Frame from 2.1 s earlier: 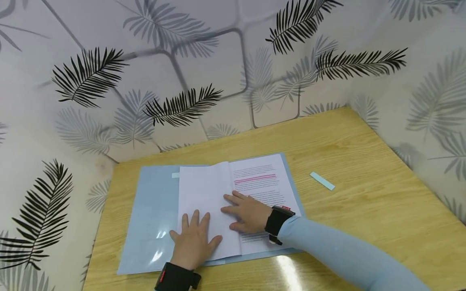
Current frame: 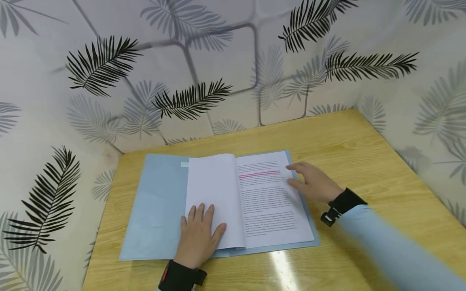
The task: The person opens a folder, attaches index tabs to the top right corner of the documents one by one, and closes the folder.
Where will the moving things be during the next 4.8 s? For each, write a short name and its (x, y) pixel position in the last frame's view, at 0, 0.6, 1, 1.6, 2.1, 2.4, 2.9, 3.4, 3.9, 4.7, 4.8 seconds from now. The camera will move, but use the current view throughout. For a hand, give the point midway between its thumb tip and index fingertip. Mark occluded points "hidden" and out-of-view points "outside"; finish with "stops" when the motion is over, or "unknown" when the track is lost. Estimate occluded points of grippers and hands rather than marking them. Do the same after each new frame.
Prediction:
pad of light blue index tabs: hidden (324, 177) (324, 177) (314, 179) (267, 196) (260, 200) (256, 198) (255, 199) (256, 198) stops
left hand: (222, 209) (225, 207) (227, 204) (232, 195) (255, 197) (255, 196) (252, 196) (255, 196) (251, 194) (252, 189) (251, 188)
right hand: (284, 172) (320, 175) (321, 177) (310, 178) (266, 192) (260, 194) (263, 191) (262, 192) (262, 192) (261, 184) (261, 184)

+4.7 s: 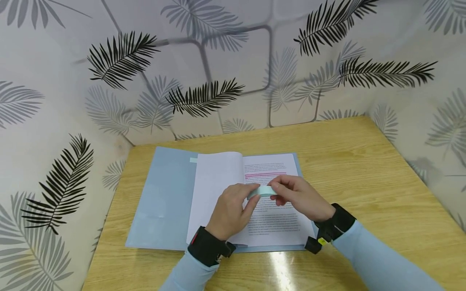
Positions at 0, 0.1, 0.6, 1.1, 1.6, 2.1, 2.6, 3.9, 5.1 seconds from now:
pad of light blue index tabs: (264, 192) (264, 193) (264, 194) (266, 193) (268, 191) (265, 189) (269, 187) (328, 186) hidden
single light blue index tab: hidden hidden hidden (252, 186) (255, 191) (256, 198) (250, 193) (229, 192) (233, 192)
left hand: (259, 188) (258, 188) (262, 189) (255, 189) (255, 190) (257, 192) (248, 192) (229, 197) (232, 198)
right hand: (268, 184) (268, 184) (268, 184) (268, 184) (264, 190) (264, 189) (269, 186) (325, 181) unknown

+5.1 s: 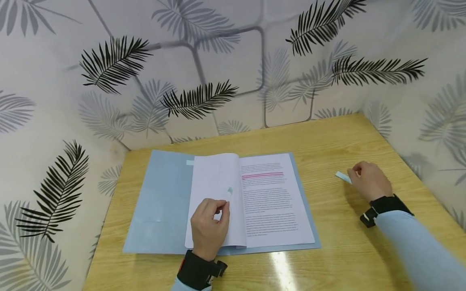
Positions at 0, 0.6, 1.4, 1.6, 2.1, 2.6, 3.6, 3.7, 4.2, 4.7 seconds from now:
single light blue index tab: (229, 193) (250, 197) (259, 205) (259, 205) (259, 204) (261, 199) hidden hidden hidden hidden
left hand: (229, 199) (248, 200) (254, 202) (256, 200) (256, 199) (258, 194) (268, 226) stops

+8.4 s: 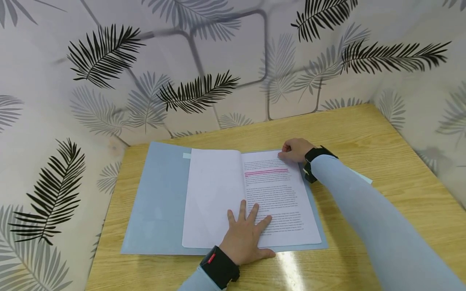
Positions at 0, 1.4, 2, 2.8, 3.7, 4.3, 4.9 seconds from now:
right hand: (279, 155) (287, 149) (283, 152) (283, 151) (287, 151) (287, 149) (295, 174)

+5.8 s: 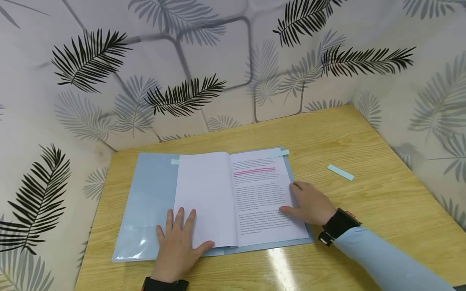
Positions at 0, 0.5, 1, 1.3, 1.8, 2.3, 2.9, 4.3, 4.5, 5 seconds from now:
printed sheet with pink highlight: (265, 196) (265, 196) (265, 196) (265, 196) (265, 196) (265, 197) (262, 197) (263, 195) (262, 195) (224, 189)
right hand: (282, 193) (281, 197) (281, 197) (281, 198) (280, 200) (278, 200) (275, 201) (288, 180) (276, 185) (240, 184)

